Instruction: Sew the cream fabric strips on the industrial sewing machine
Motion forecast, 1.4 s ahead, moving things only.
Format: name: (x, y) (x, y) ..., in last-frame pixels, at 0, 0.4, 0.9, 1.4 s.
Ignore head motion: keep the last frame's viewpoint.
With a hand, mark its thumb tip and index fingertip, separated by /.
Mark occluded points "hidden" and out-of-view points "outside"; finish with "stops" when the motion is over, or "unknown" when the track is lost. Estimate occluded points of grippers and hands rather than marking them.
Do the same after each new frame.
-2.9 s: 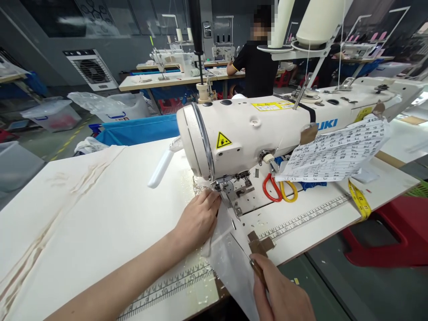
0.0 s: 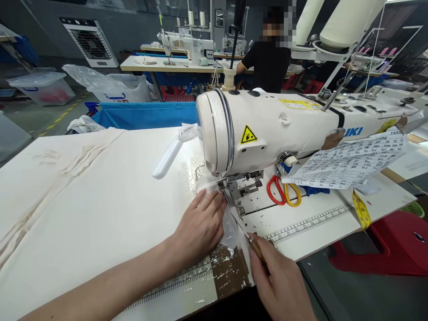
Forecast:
translucent white fabric piece: (227, 217) (209, 188) (206, 183) (204, 179)
wooden-handled awl: (253, 244) (272, 243) (273, 244) (271, 249)
right hand: (255, 251)/(244, 236) (264, 245)/(255, 234) (265, 245)/(259, 231) (265, 248)/(258, 237)

